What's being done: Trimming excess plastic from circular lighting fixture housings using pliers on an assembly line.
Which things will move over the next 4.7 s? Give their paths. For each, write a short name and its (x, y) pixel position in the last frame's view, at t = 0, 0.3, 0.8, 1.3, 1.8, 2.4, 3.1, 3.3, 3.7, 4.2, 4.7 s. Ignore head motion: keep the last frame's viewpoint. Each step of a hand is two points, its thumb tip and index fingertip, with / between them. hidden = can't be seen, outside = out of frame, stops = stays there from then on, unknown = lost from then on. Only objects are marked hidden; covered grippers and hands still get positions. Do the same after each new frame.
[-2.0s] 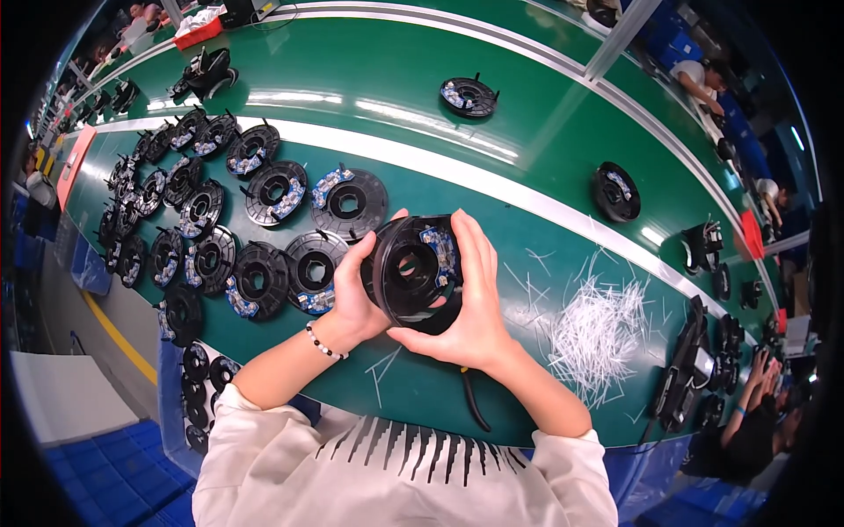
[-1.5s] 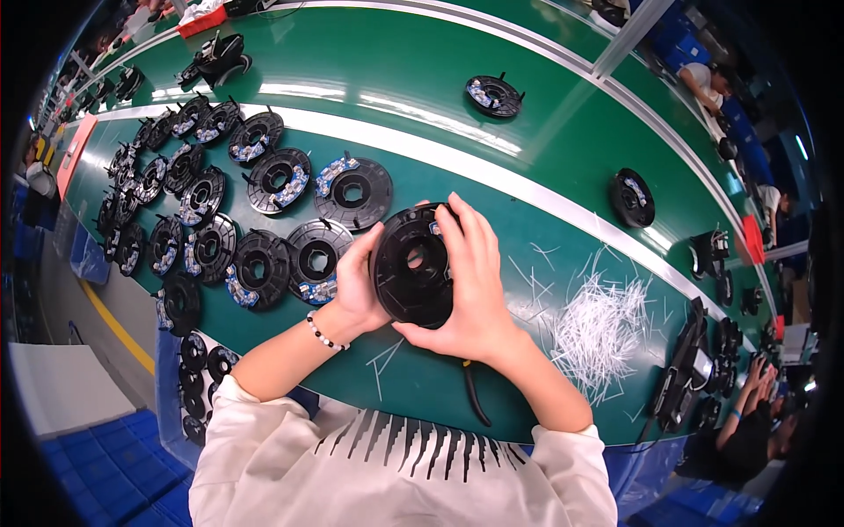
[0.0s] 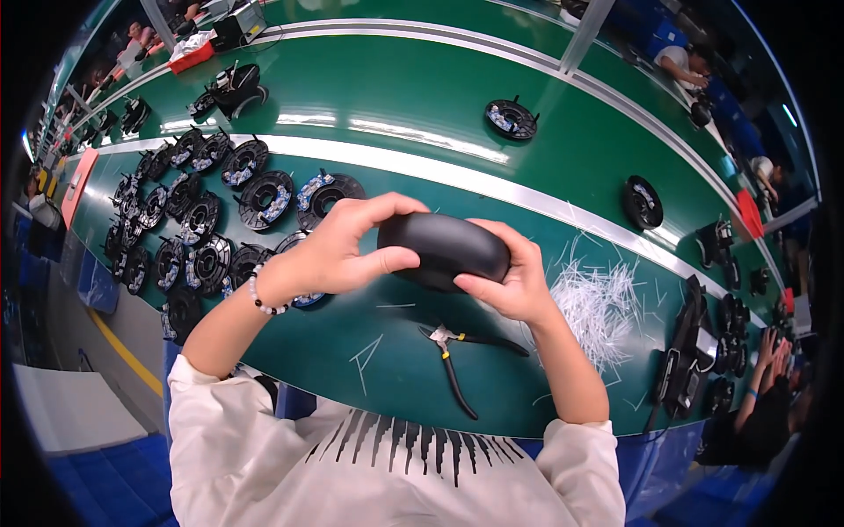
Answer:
black bowl-shaped round housing: (443, 250) (438, 212) (429, 98) (488, 128) stops
black disc with posts and circuit board: (510, 119) (510, 119) (510, 119) (553, 138) (469, 77) (339, 182) (281, 212) (313, 206) (395, 202) (357, 224) (419, 218)
pile of white plastic offcuts: (591, 314) (591, 314) (591, 314) (591, 314) (591, 314) (591, 314) (591, 314) (591, 314) (588, 324) (591, 332) (591, 332)
left hand: (406, 253)/(423, 211) (431, 224)/(426, 190) (417, 130)/(421, 104) (528, 144)/(543, 137) (438, 116)/(441, 91) (316, 252)/(316, 211) (276, 279)/(263, 240) (300, 272)/(292, 232) (367, 262)/(373, 223) (341, 272)/(340, 238) (387, 268)/(393, 234)
right hand: (452, 283)/(455, 223) (476, 246)/(519, 181) (323, 505)/(310, 484) (452, 474)/(434, 445) (396, 230)/(413, 207) (349, 356)/(341, 319) (410, 264)/(405, 258) (471, 270)/(467, 263) (564, 316)/(567, 302) (545, 219)/(552, 196) (634, 247)/(645, 240)

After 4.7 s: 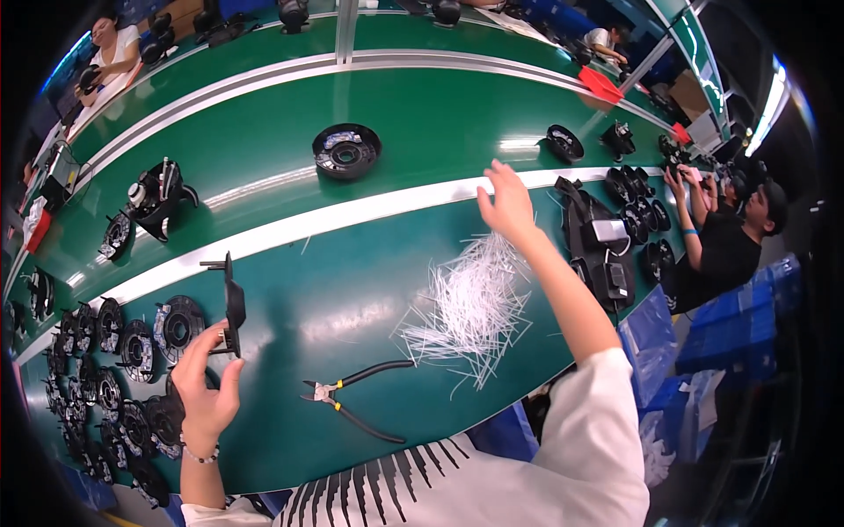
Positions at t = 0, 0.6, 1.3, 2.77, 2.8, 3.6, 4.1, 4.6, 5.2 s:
black disc with posts and circuit board: (233, 306) (246, 311) (245, 322) (229, 334) stops
pile of white plastic offcuts: (475, 306) (465, 302) (475, 289) (475, 289) (475, 289) (475, 289) (482, 275) (486, 269) (477, 276)
left hand: (234, 363)/(220, 333) (251, 366)/(235, 336) (263, 375)/(246, 350) (238, 382)/(232, 359) (238, 379)/(232, 357) (234, 378)/(227, 356) (238, 376)/(232, 355) (239, 375)/(231, 354) (245, 380)/(236, 358)
right hand: (477, 194)/(486, 180) (480, 228)/(486, 220) (429, 178)/(420, 149) (380, 332)/(373, 313) (378, 346)/(367, 326) (447, 401)/(433, 362) (441, 318)/(443, 269) (456, 280)/(450, 272) (445, 350)/(437, 327)

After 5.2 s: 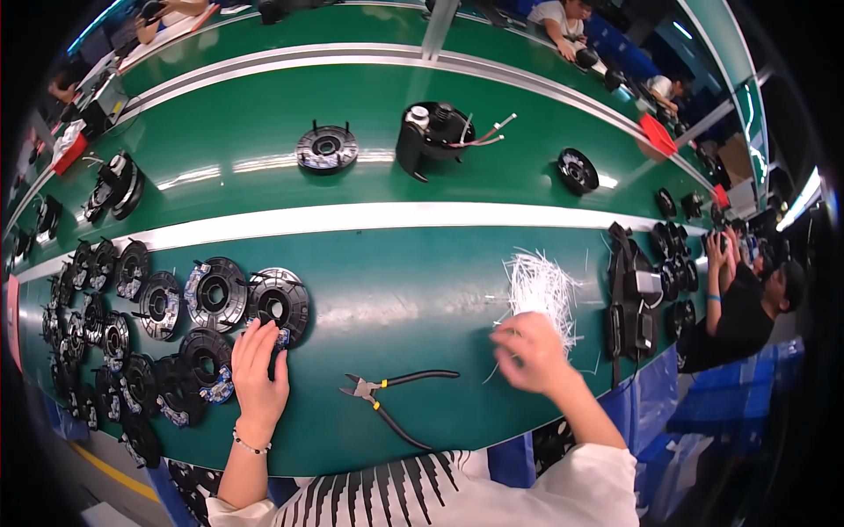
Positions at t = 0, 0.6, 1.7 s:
black disc with posts and circuit board: (277, 306) (298, 284) (298, 284)
black and yellow cutting pliers: (390, 397) (417, 393) (536, 169)
left hand: (278, 354)/(276, 331) (425, 117)/(447, 104) (507, 140)/(507, 139)
right hand: (492, 364)/(491, 342) (455, 400)/(432, 369) (545, 195)/(553, 177)

